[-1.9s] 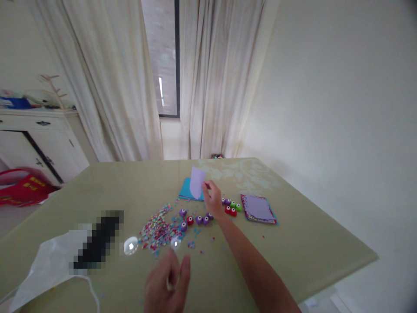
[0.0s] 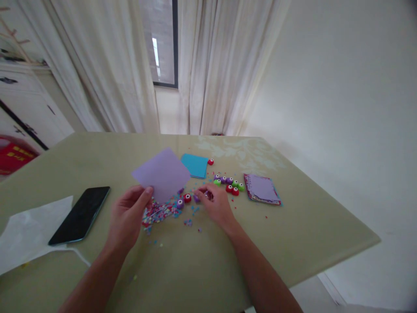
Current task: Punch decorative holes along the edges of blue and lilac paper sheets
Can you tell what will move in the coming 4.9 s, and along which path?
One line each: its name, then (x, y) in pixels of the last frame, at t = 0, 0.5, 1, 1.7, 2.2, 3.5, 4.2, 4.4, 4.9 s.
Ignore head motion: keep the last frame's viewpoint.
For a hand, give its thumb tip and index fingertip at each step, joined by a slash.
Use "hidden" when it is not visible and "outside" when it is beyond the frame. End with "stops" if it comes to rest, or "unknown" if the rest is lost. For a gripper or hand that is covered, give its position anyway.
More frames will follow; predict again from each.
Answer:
lilac paper sheet: (162, 175) (154, 177) (167, 181) (166, 179) (168, 181) (170, 186) (169, 186) (169, 186) (164, 182)
purple craft punch: (179, 204) (181, 206) (192, 196) (190, 197) (191, 197) (189, 202) (187, 203) (187, 203) (187, 199)
left hand: (155, 189)/(151, 191) (156, 190)/(150, 187) (168, 195)/(163, 196) (165, 193)/(163, 196) (170, 193)/(165, 198) (178, 201)/(176, 204) (179, 200)/(178, 205) (179, 200)/(178, 205) (174, 197)/(173, 203)
right hand: (194, 191)/(195, 193) (182, 207)/(178, 203) (185, 203)/(188, 191) (184, 205)/(186, 192) (183, 208)/(186, 193) (182, 205)/(180, 198) (179, 210)/(179, 203) (179, 208)/(179, 203) (181, 206)/(185, 196)

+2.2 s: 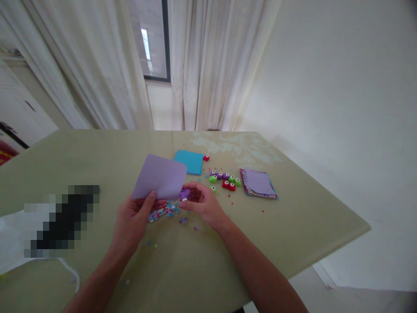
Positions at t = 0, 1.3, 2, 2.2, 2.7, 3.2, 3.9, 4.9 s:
lilac paper sheet: (160, 178) (163, 184) (162, 183) (162, 183) (156, 180) (154, 182) (151, 179) (163, 184)
purple craft punch: (185, 195) (182, 200) (180, 200) (179, 201) (179, 197) (183, 210) stops
left hand: (162, 192)/(158, 197) (172, 199)/(170, 202) (173, 198)/(172, 203) (173, 198)/(172, 203) (168, 195)/(167, 202) (163, 194)/(163, 203) (163, 194)/(162, 203) (171, 201)/(170, 206)
right hand: (177, 206)/(180, 190) (176, 203)/(175, 196) (173, 209)/(173, 201) (173, 207)/(174, 201) (175, 205)/(179, 194) (185, 216)/(179, 209) (184, 196)/(183, 190) (179, 199)/(183, 193)

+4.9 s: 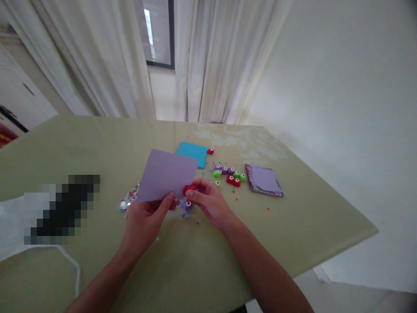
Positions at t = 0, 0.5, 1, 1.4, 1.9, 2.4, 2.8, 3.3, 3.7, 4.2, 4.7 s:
lilac paper sheet: (167, 177) (165, 176) (166, 177) (168, 178) (158, 174) (158, 173) (157, 174) (163, 176) (162, 177) (168, 181) (167, 178)
red craft punch: (189, 190) (188, 193) (188, 194) (188, 193) (197, 184) (187, 191) stops
right hand: (185, 193)/(188, 187) (180, 200)/(183, 192) (177, 202)/(185, 195) (177, 198)/(183, 195) (194, 189)/(191, 179) (192, 192)/(184, 185) (196, 188)/(194, 181) (182, 198)/(190, 184) (181, 200)/(190, 185) (184, 197)/(190, 186) (190, 188)/(191, 184)

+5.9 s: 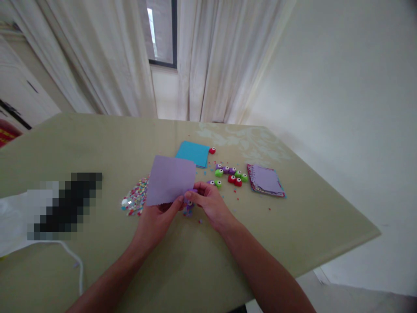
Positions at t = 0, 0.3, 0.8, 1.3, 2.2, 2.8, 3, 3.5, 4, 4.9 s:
lilac paper sheet: (171, 180) (164, 178) (159, 176) (155, 175) (114, 170) (148, 170) (155, 172) (157, 174) (158, 176) (167, 177)
red craft punch: (189, 190) (189, 190) (189, 190) (189, 190) (161, 192) hidden hidden hidden hidden hidden
purple craft punch: (192, 192) (192, 189) (197, 195) (197, 196) (167, 191) (172, 192) hidden hidden hidden hidden
purple craft punch: hidden hidden hidden (206, 188) (206, 188) (194, 177) (193, 181) (188, 187) stops
left hand: (186, 195)/(183, 193) (182, 192)/(178, 194) (177, 191)/(174, 197) (172, 187)/(169, 194) (146, 180)/(145, 186) (166, 185)/(167, 193) (173, 188)/(172, 195) (176, 192)/(173, 199) (176, 192)/(173, 198) (184, 195)/(180, 192)
right hand: (183, 194)/(187, 191) (189, 188)/(191, 183) (196, 199)/(193, 194) (204, 197)/(197, 186) (164, 192)/(165, 183) (192, 182)/(190, 173) (189, 185)/(189, 175) (188, 181)/(188, 186) (187, 181)/(187, 187) (184, 188)/(185, 185)

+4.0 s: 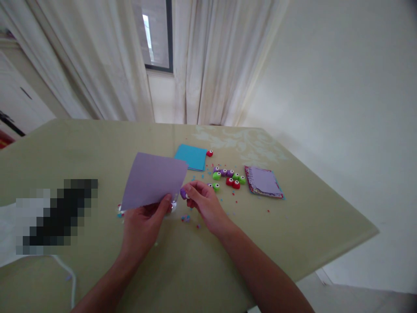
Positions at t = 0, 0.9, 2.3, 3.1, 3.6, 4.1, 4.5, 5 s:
lilac paper sheet: (154, 181) (163, 182) (155, 182) (154, 183) (159, 184) (164, 188) stops
purple craft punch: (184, 193) (186, 194) (189, 195) (198, 184) (189, 188) (188, 190) stops
left hand: (172, 197)/(170, 203) (180, 199)/(177, 197) (174, 197)/(171, 202) (174, 197)/(172, 204) (177, 199)/(175, 203) (181, 202)/(179, 206) (181, 202)/(178, 202) (180, 202)/(179, 206)
right hand: (183, 186)/(184, 191) (180, 192)/(182, 189) (187, 200)/(183, 194) (195, 188)/(197, 183) (181, 199)/(186, 184) (186, 191)/(188, 187) (184, 190)/(183, 189) (183, 191)/(183, 190)

